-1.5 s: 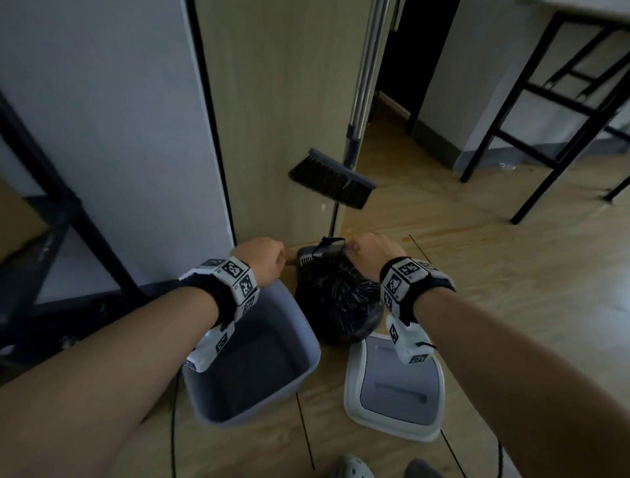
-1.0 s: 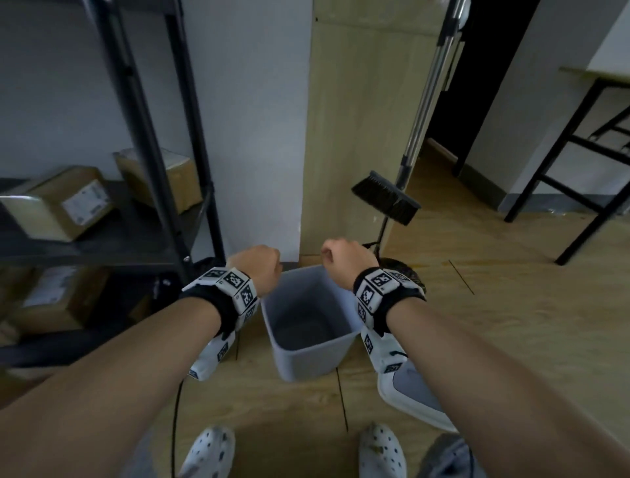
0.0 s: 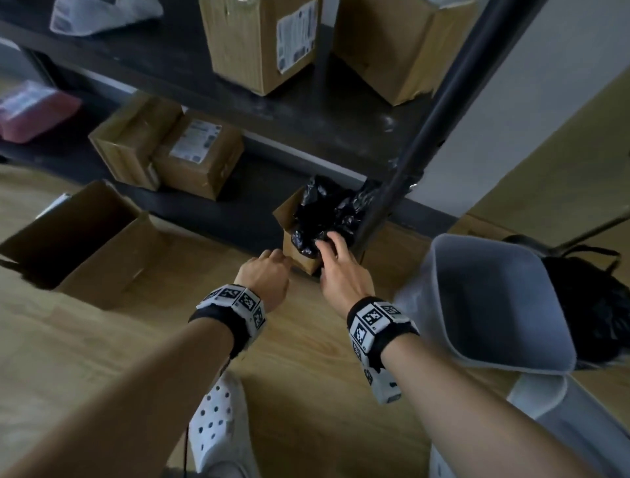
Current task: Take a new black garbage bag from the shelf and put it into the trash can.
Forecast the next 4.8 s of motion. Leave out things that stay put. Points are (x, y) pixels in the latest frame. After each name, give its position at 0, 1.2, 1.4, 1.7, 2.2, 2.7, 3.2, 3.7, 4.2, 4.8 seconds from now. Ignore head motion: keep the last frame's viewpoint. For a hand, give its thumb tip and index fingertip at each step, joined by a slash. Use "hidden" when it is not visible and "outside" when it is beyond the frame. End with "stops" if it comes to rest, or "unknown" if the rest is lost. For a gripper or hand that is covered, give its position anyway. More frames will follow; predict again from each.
new black garbage bag: (327, 212) (328, 206) (320, 216) (301, 218) (335, 240) (501, 298) (591, 259) (530, 262) (563, 254) (538, 261)
left hand: (288, 272)/(289, 260) (303, 263)/(312, 251) (281, 267)/(293, 259) (242, 267)/(247, 257) (315, 271)/(303, 215) (549, 270)/(529, 238) outside (552, 235)/(605, 225) (540, 219)/(553, 206) (555, 226)/(580, 202)
right hand: (328, 274)/(318, 242) (321, 274)/(320, 248) (348, 256)/(338, 205) (330, 231)/(326, 227) (434, 183)/(447, 195) outside outside outside outside outside

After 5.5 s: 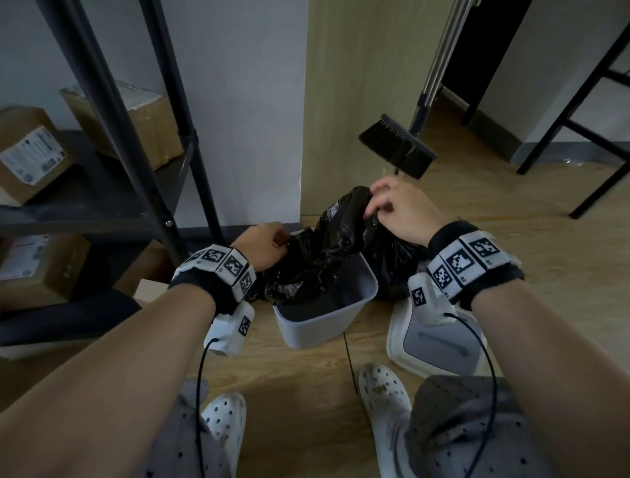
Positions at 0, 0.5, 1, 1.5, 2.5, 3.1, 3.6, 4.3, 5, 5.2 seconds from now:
new black garbage bag: (317, 251) (320, 276) (332, 293) (353, 292) (325, 243) (319, 278) (303, 295) (305, 286) (305, 278) (304, 278)
gray plastic trash can: (323, 301) (323, 301) (323, 301) (323, 301) (323, 301) (311, 279) (302, 286) (303, 280) stops
left hand: (285, 247)/(285, 241) (272, 283)/(260, 290) (294, 269)/(303, 243) (323, 274)/(333, 265) (289, 254)/(294, 240) (285, 317)/(283, 322) (243, 332)/(247, 335) (232, 309)/(240, 308) (247, 249)/(245, 254) (258, 242)/(258, 243)
right hand: (381, 209)/(364, 216) (372, 240)/(391, 258) (379, 276)/(364, 266) (391, 263)/(379, 271) (369, 247)/(372, 248) (378, 277)/(384, 280) (358, 314)/(360, 308) (380, 301)/(369, 294) (361, 240)/(362, 243) (354, 239)/(357, 239)

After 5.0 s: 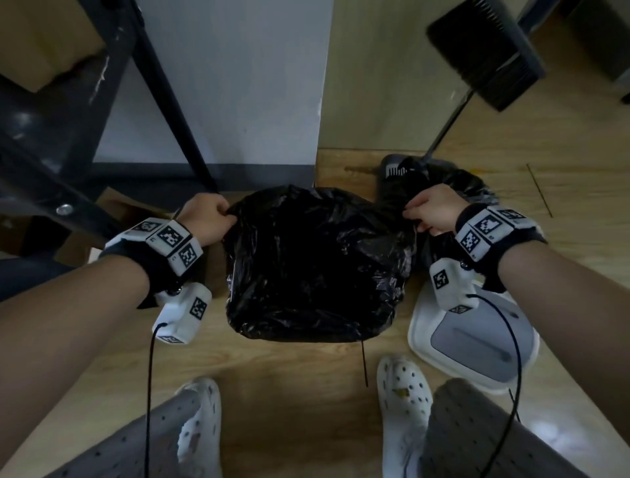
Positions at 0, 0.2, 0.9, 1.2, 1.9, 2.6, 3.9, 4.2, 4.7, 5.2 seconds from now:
new black garbage bag: (317, 264) (316, 265) (315, 268) (318, 267) (323, 275) (311, 271) (308, 261) (309, 257) (311, 251) (308, 248)
left hand: (236, 218)/(232, 224) (251, 209)/(251, 208) (262, 197)/(252, 189) (264, 200)/(262, 201) (278, 242)/(267, 245) (243, 200)/(248, 191) (232, 260)/(225, 265) (213, 275)/(211, 277) (210, 321)/(210, 320) (212, 271)/(214, 255)
right hand: (404, 214)/(404, 215) (394, 212)/(397, 209) (385, 185)/(384, 188) (397, 184)/(396, 179) (421, 181)/(419, 176) (394, 212)/(373, 197) (398, 257)/(406, 258) (405, 254)/(405, 262) (379, 323)/(376, 336) (392, 300)/(401, 276)

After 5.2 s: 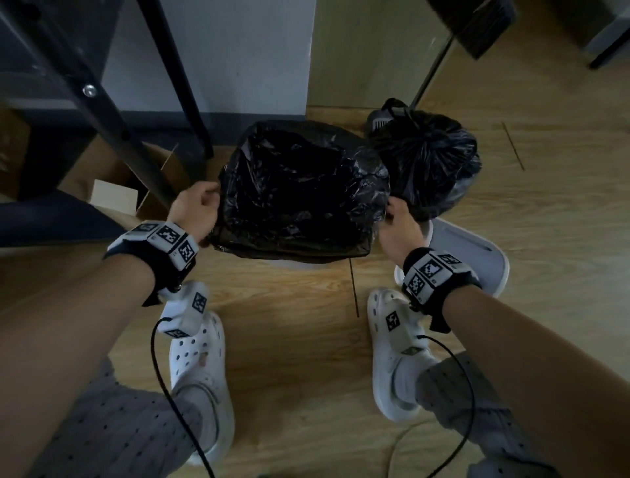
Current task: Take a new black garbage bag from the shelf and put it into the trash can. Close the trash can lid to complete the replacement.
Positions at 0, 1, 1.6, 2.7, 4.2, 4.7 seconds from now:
new black garbage bag: (301, 192) (296, 251) stops
gray and white trash can lid: (461, 258) (461, 258) (467, 265) (502, 298) (305, 174) (304, 179)
left hand: (215, 194)/(215, 183) (445, 219)/(436, 210) (440, 254)/(441, 233) (468, 293)/(482, 251) (244, 172)/(241, 113) (246, 183)/(232, 136)
right hand: (381, 218)/(388, 200) (517, 261)/(517, 239) (493, 288)/(502, 265) (543, 325)/(559, 288) (350, 185)/(363, 150) (347, 188)/(368, 150)

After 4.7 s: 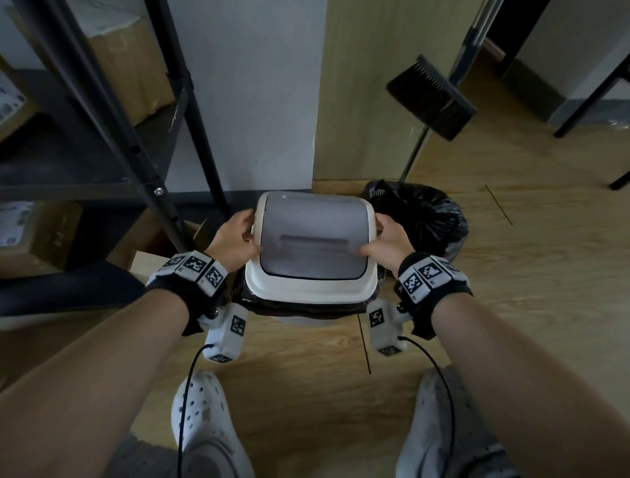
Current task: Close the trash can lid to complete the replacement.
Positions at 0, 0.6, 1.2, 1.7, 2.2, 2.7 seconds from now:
left hand: (265, 249)/(253, 213) (263, 262)/(262, 255) (268, 263)/(258, 248) (263, 265)/(252, 256) (263, 267)/(250, 258) (258, 284)/(252, 272)
right hand: (349, 251)/(366, 219) (350, 270)/(358, 258) (358, 275)/(361, 271) (352, 276)/(354, 273) (351, 273)/(353, 267) (363, 289)/(379, 275)

